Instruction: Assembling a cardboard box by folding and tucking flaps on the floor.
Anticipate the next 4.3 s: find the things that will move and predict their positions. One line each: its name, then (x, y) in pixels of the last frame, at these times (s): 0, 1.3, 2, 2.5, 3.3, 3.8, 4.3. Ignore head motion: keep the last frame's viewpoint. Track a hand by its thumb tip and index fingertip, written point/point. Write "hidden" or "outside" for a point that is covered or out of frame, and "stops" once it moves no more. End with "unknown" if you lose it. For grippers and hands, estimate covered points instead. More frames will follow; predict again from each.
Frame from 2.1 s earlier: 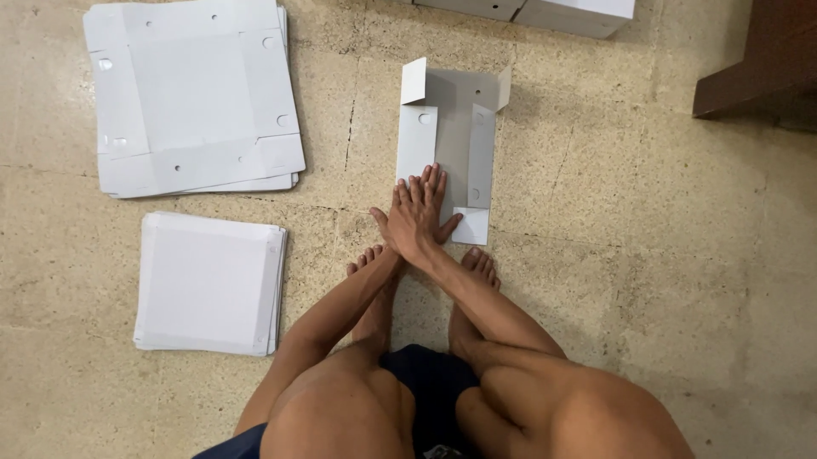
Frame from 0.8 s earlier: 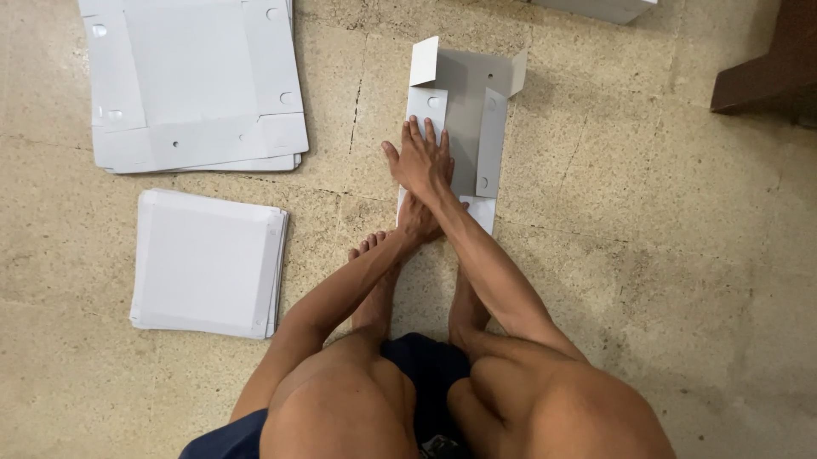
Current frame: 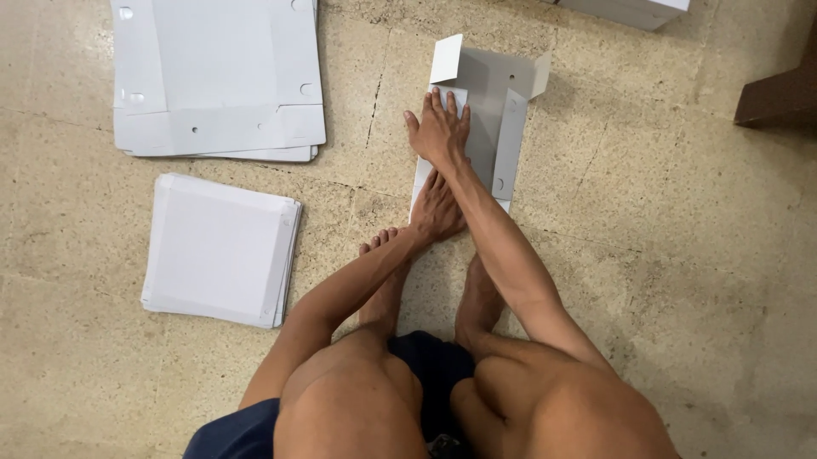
left hand: (469, 208)/(469, 172) (473, 204)/(467, 161) (472, 208)/(491, 184) stops
right hand: (408, 111)/(429, 96) (487, 170)/(499, 146) (486, 210)/(505, 191) (492, 171)/(511, 154) (499, 123)/(517, 108) (498, 121)/(517, 103) (495, 168)/(510, 151)

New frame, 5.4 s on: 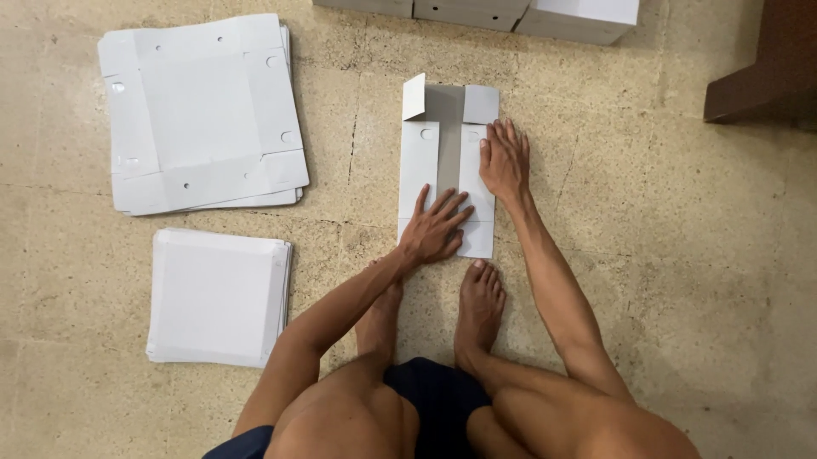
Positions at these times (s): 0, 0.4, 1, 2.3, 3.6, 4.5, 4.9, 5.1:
left hand: (457, 234)/(473, 208) (458, 233)/(470, 206) (458, 233)/(466, 206) (422, 128)/(410, 100) (413, 83)/(411, 88) (405, 131)/(415, 107) (407, 128)/(416, 110) (410, 123)/(416, 107)
right hand: (483, 140)/(491, 124) (481, 125)/(496, 102) (467, 115)/(490, 89) (428, 152)/(447, 117) (482, 99)/(503, 88) (498, 137)/(489, 108) (499, 136)/(491, 113) (498, 131)/(492, 112)

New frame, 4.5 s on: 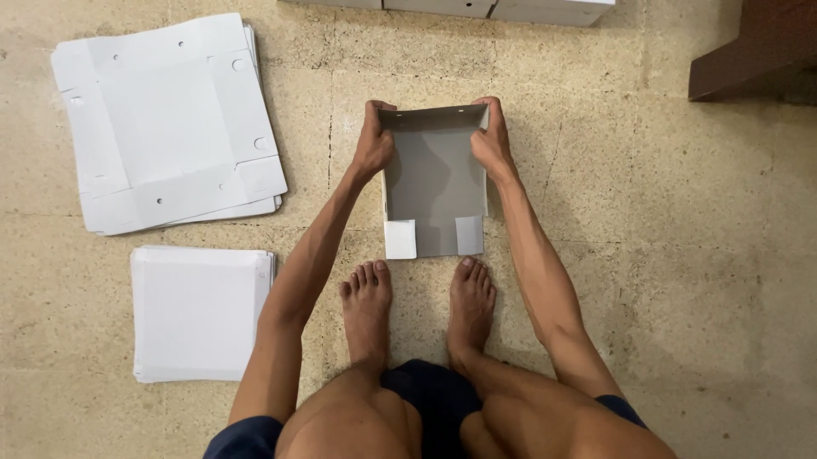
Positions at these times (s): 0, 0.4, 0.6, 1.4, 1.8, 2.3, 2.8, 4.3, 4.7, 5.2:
left hand: (384, 135)/(393, 109) (386, 130)/(394, 112) (389, 125)/(394, 109) (388, 124)/(395, 111) (387, 129)/(392, 107) (489, 131)/(486, 131) (491, 125)/(487, 122) (486, 134)/(486, 127) stops
right hand: (480, 137)/(469, 107) (482, 135)/(472, 111) (481, 130)/(473, 111) (483, 133)/(470, 116) (486, 134)/(486, 98) (481, 141)/(495, 99) (485, 137)/(496, 102) (502, 127)/(496, 131) stops

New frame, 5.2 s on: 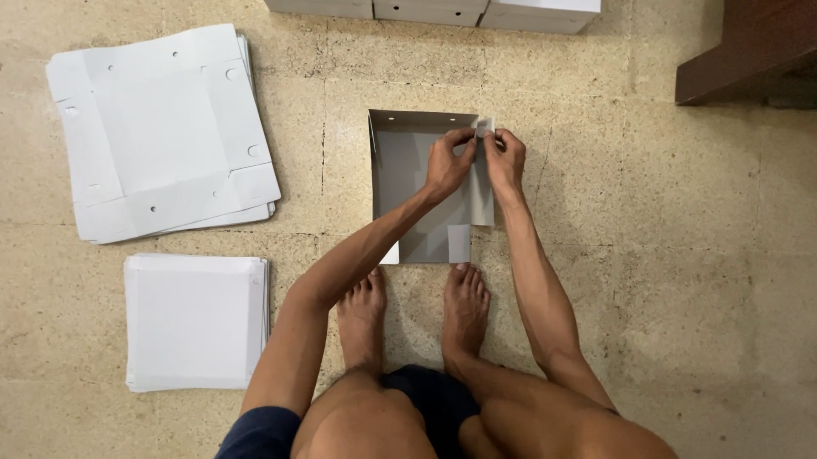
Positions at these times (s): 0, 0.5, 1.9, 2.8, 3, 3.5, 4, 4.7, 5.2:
white and gray cardboard box: (425, 181) (422, 181) (422, 181) (421, 179) (419, 179) (419, 175) (421, 174) (424, 173) (417, 159)
left hand: (474, 141)/(477, 131) (476, 144)/(476, 128) (471, 146)/(474, 128) (470, 144)/(473, 122) (467, 136)/(472, 121) (464, 123)/(466, 127) (465, 129)/(466, 132) (462, 161)/(463, 162) (462, 173)/(458, 175)
right hand: (487, 131)/(482, 137) (485, 134)/(481, 137) (476, 129)/(473, 137) (474, 130)/(473, 135) (481, 128)/(479, 135) (468, 121)/(465, 137) (471, 122)/(467, 138) (473, 124)/(475, 121) (492, 143)/(494, 136)

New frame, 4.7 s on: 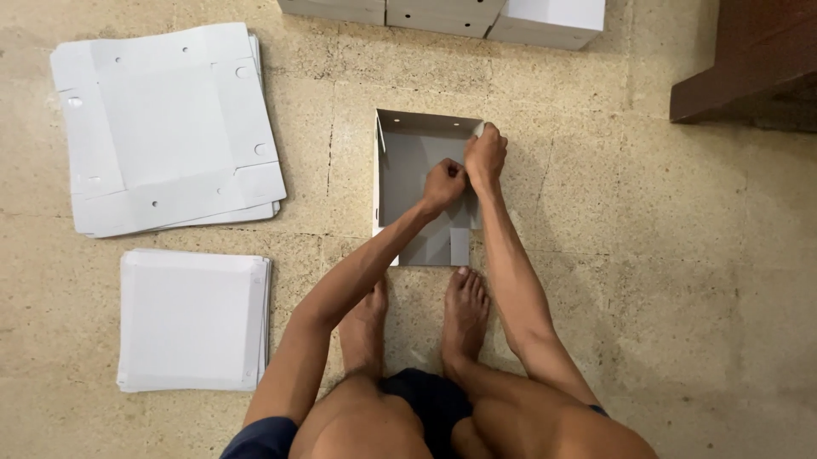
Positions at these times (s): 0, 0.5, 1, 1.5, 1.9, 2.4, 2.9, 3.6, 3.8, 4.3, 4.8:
white and gray cardboard box: (426, 184) (421, 169) (414, 184) (418, 188) (414, 201) stops
left hand: (463, 174)/(463, 174) (463, 185)/(459, 186) (420, 228)/(414, 228) (401, 239)/(369, 213) (379, 256)/(368, 249) (361, 262)/(354, 265) (359, 259)/(354, 265) (365, 258)/(354, 267) (363, 265)/(352, 272) (357, 261)/(351, 269) (356, 259)/(351, 266)
right hand: (475, 138)/(477, 136) (494, 156)/(496, 150) (428, 278)/(433, 275) (499, 216)/(507, 196) (481, 240)/(478, 233) (470, 248)/(462, 246) stops

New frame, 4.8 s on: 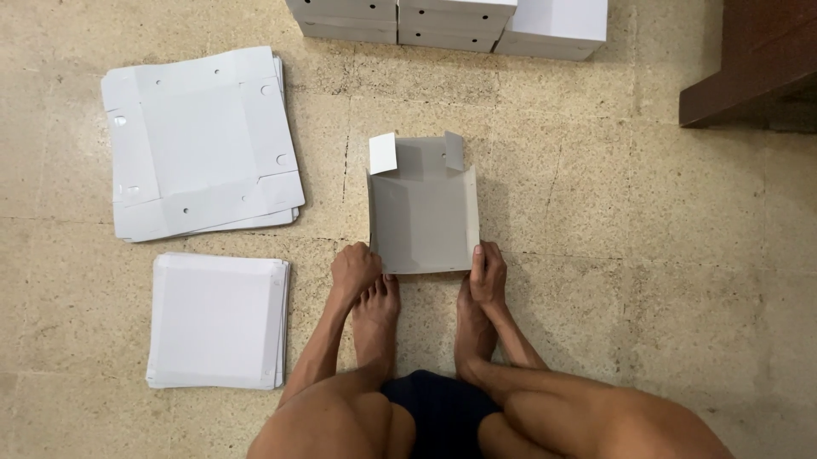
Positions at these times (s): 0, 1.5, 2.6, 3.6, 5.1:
left hand: (370, 258)/(366, 266) (463, 272)/(466, 266) (453, 269)/(464, 263) (473, 259)/(471, 245) (419, 232)/(412, 221)
right hand: (481, 247)/(469, 244) (473, 249)/(468, 246) (474, 256)/(469, 266) (477, 260)/(475, 264) (482, 260)/(484, 267)

